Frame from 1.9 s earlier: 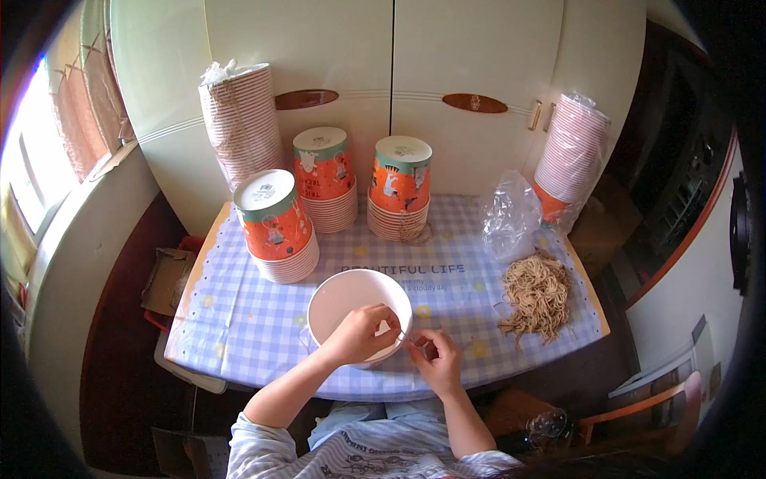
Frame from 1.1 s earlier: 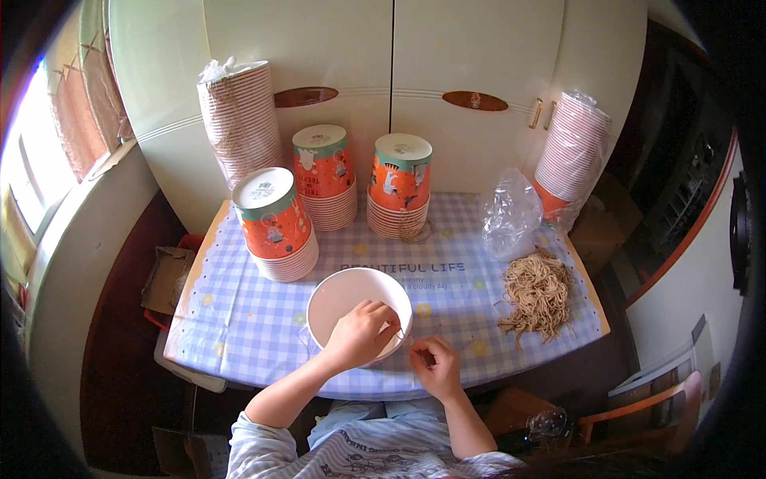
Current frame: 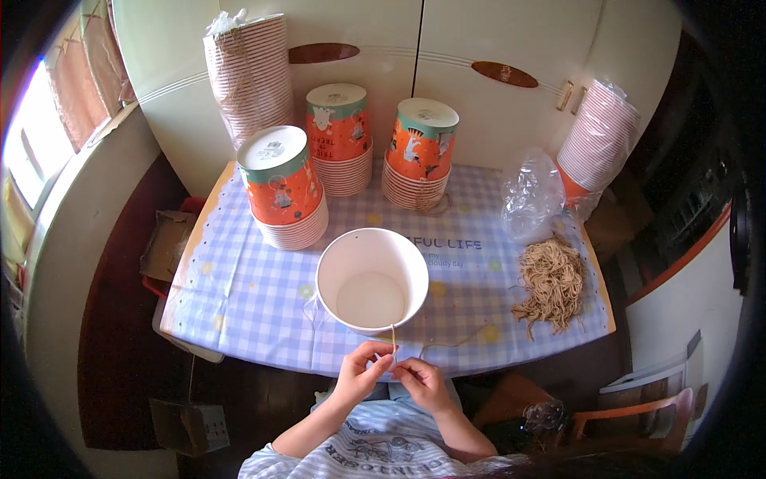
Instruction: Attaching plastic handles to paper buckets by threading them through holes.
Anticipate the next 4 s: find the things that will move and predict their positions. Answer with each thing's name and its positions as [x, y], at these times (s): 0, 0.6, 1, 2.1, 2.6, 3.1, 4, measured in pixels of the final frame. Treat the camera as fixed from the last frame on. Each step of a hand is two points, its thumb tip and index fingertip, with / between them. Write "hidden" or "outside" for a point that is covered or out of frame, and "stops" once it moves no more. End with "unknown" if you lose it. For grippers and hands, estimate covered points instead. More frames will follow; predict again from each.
orange paper bucket: [372, 281] [372, 281] [372, 281] [372, 281] [386, 285] [407, 312] [408, 311]
piece of brown twine: [396, 351] [396, 352] [397, 359] [420, 376] [492, 362] [490, 338] [398, 312]
left hand: [388, 356]/[392, 352] [391, 348]/[393, 349] [387, 335]/[389, 340] [351, 334]/[350, 329] [369, 336]/[376, 326] [456, 392]/[461, 374] [361, 326]/[356, 321]
right hand: [395, 371]/[391, 370] [398, 370]/[397, 371] [399, 378]/[397, 377] [431, 421]/[421, 415] [529, 403]/[513, 403] [548, 346]/[517, 361] [367, 331]/[361, 318]

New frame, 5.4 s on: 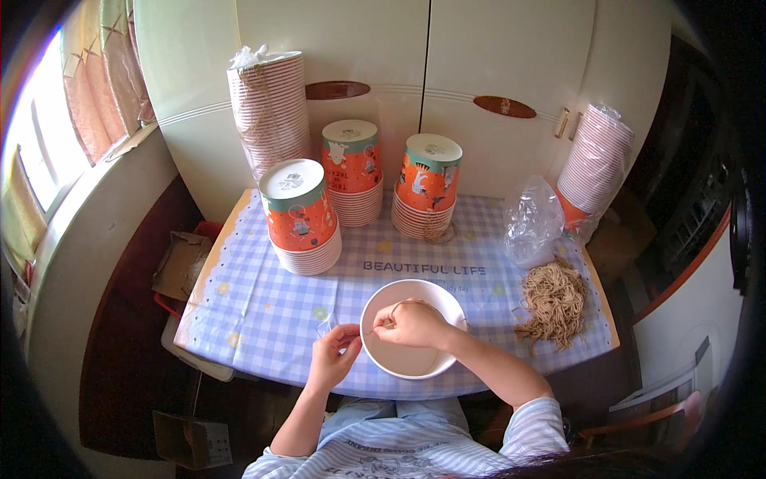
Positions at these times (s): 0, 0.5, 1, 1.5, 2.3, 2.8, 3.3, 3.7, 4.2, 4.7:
orange paper bucket: [413, 329] [413, 329] [413, 329] [413, 329] [424, 323] [436, 326] stops
piece of brown twine: [394, 313] [394, 312] [392, 312] [392, 304] [419, 325] [419, 303] [420, 311] [420, 308] [409, 332] [410, 329]
left hand: [360, 340]/[360, 330] [360, 340]/[361, 329] [358, 338]/[357, 331] [335, 346]/[338, 347] [368, 326]/[372, 329] [386, 336]/[392, 334] [380, 326]/[382, 324] [395, 338]/[394, 331] [381, 332]/[380, 329] [384, 340]/[378, 329]
right hand: [379, 331]/[378, 329] [378, 330]/[377, 329] [378, 332]/[376, 332] [375, 317]/[370, 315] [399, 366]/[386, 321] [415, 323]/[396, 309] [396, 339]/[390, 315] [402, 331]/[393, 316] [405, 345]/[408, 341] [387, 345]/[391, 321]

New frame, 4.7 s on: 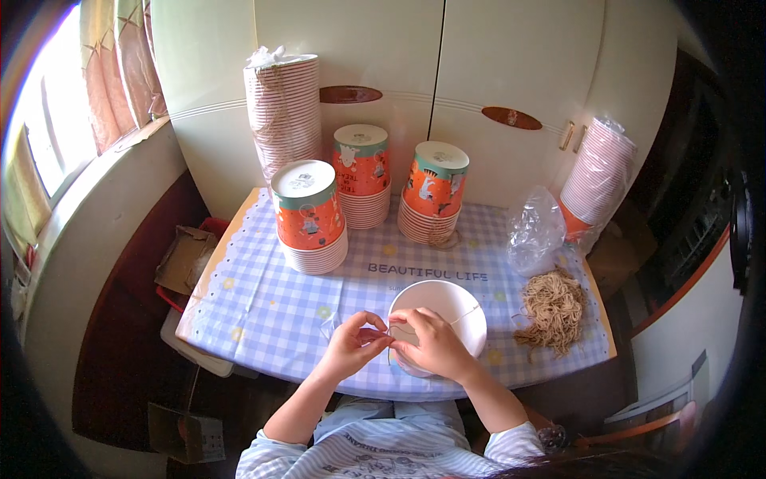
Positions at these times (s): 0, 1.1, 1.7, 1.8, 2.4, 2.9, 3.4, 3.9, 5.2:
piece of brown twine: [413, 329] [410, 334] [409, 334] [410, 334] [406, 335] [406, 335] [406, 333] [400, 337] [402, 338]
right hand: [390, 344]/[395, 321] [396, 340]/[402, 321] [397, 340]/[401, 323] [397, 340]/[401, 323] [397, 341]/[400, 329] [396, 339]/[399, 336] [400, 334]/[402, 332] stops

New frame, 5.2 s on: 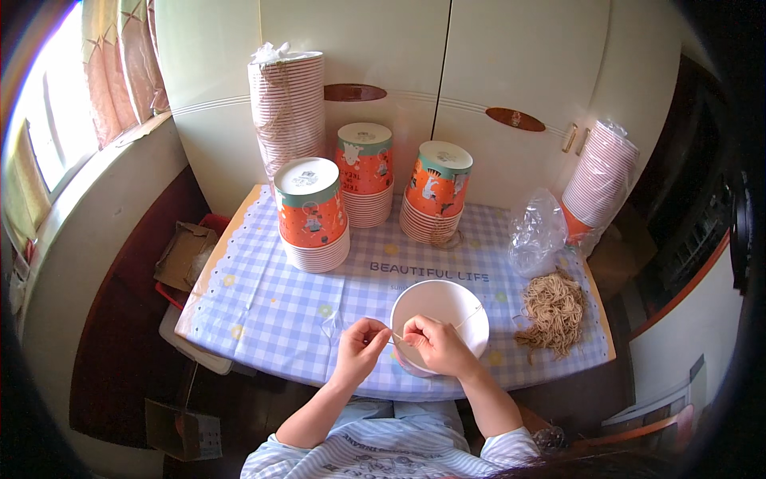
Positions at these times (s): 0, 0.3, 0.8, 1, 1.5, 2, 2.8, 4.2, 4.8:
piece of brown twine: [405, 338] [405, 339] [405, 336] [405, 335] [409, 336] [405, 359] [404, 363] [408, 369] [407, 356]
left hand: [388, 330]/[386, 333] [390, 331]/[389, 331] [391, 347]/[395, 333] [389, 348]/[393, 333] [398, 341]/[396, 337] [388, 352]/[388, 346] [395, 370]/[399, 368] [400, 343]/[402, 346] [402, 348]/[404, 350]
right hand: [405, 336]/[409, 335] [405, 336]/[408, 338] [406, 330]/[407, 326] [407, 331]/[409, 324] [413, 332]/[421, 322] [408, 379]/[411, 370] [408, 379]/[409, 378] [418, 392]/[424, 393] [404, 367]/[411, 367]

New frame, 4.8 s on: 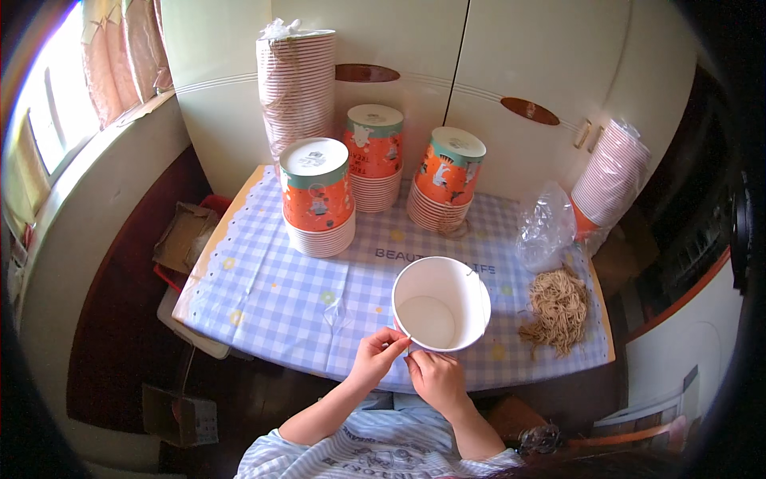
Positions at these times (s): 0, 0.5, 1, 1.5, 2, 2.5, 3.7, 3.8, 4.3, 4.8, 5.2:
orange paper bucket: [440, 307] [442, 305] [443, 305] [440, 308] [440, 308] [442, 312] [450, 198] [446, 167] [464, 128] [457, 148] [453, 157]
piece of brown twine: [410, 348] [409, 350] [412, 348] [482, 344] [461, 345] [460, 341] hidden hidden hidden hidden hidden
left hand: [405, 339]/[408, 342] [407, 339]/[403, 339] [404, 337]/[399, 335] [380, 335]/[393, 315] [362, 351]/[369, 333] [349, 359]/[352, 342] [411, 238]/[404, 178] [433, 211]/[418, 144] [456, 167]/[423, 116] [438, 183]/[419, 147] [434, 192]/[416, 156]
right hand: [407, 360]/[414, 359] [408, 362]/[415, 367] [414, 362]/[422, 366] [432, 383]/[441, 375] [446, 365]/[455, 348] [466, 338]/[470, 329] [492, 192]/[488, 205] [497, 171]/[495, 185] [484, 153]/[489, 139] [466, 173]/[474, 150] [458, 189]/[473, 163]

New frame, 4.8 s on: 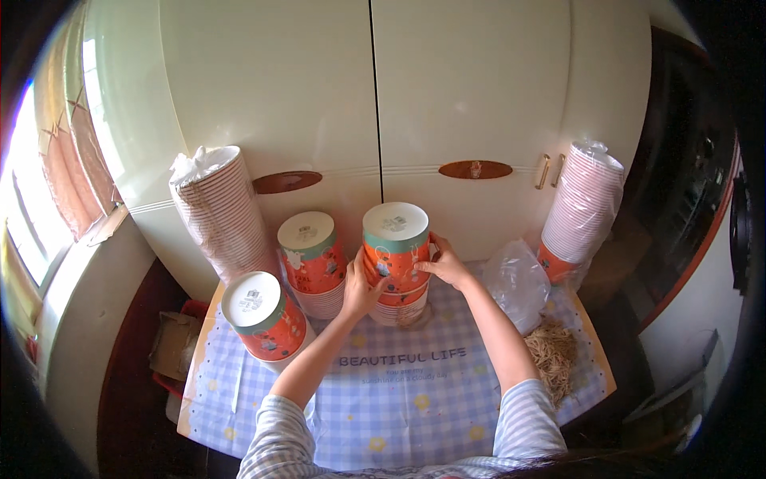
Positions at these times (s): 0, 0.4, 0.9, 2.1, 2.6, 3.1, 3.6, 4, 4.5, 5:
orange paper bucket: [396, 247] [395, 254] [394, 257] stops
orange paper bucket: [263, 315] [263, 315] [263, 315] [263, 315] [265, 315] [239, 294] [353, 393] [405, 415] [388, 430] [386, 431]
left hand: [388, 279]/[361, 247] [387, 289]/[361, 256] [387, 291]/[362, 259] [276, 334]/[259, 313] [265, 330]/[254, 321] [235, 326]/[222, 315] [292, 397]/[294, 393] [357, 418]/[364, 413] [326, 442]/[324, 424] [390, 475]/[386, 471]
right hand: [413, 268]/[421, 232] [411, 279]/[425, 242] [410, 282]/[426, 244] [432, 413]/[439, 391] [430, 436]/[436, 420] [427, 437]/[435, 421] [422, 440]/[435, 413] [411, 454]/[426, 405] [407, 455]/[418, 409] [498, 390]/[496, 381]

